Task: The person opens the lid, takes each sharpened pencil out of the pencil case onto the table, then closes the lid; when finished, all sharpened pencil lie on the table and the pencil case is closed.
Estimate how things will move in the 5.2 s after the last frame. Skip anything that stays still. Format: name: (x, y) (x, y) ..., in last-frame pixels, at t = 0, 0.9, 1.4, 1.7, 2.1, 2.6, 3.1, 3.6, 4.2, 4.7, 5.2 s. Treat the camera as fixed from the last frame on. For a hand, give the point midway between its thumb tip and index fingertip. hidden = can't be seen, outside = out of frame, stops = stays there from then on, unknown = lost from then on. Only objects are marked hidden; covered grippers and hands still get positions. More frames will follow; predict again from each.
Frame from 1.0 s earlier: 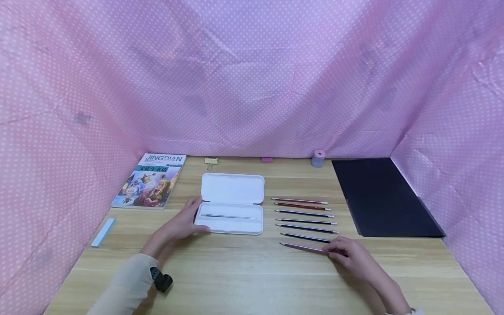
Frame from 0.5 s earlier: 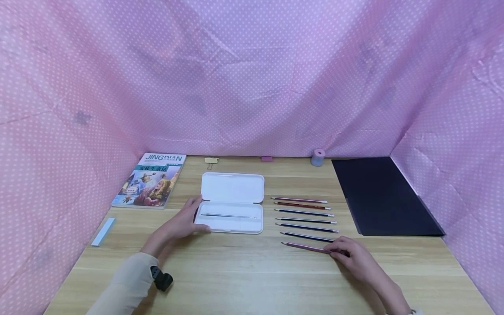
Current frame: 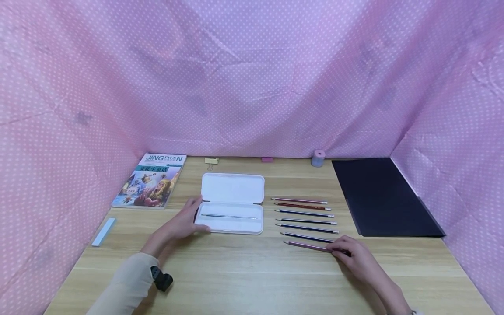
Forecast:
teal pencil: (228, 216) (228, 216) (228, 216) (228, 216) (229, 216) (234, 213) (263, 210) (306, 241) (318, 259) stops
right hand: (330, 254) (305, 232) (245, 215) (233, 218) (236, 219) (242, 215) (275, 215) (316, 246) (332, 264) stops

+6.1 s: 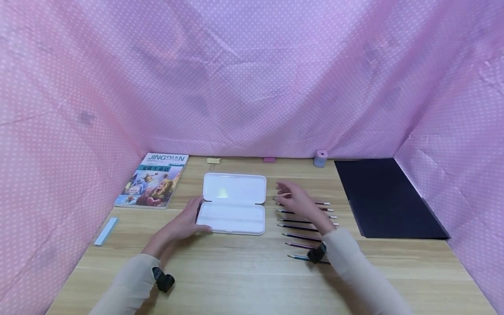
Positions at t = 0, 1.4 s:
right hand: (275, 192) (257, 217)

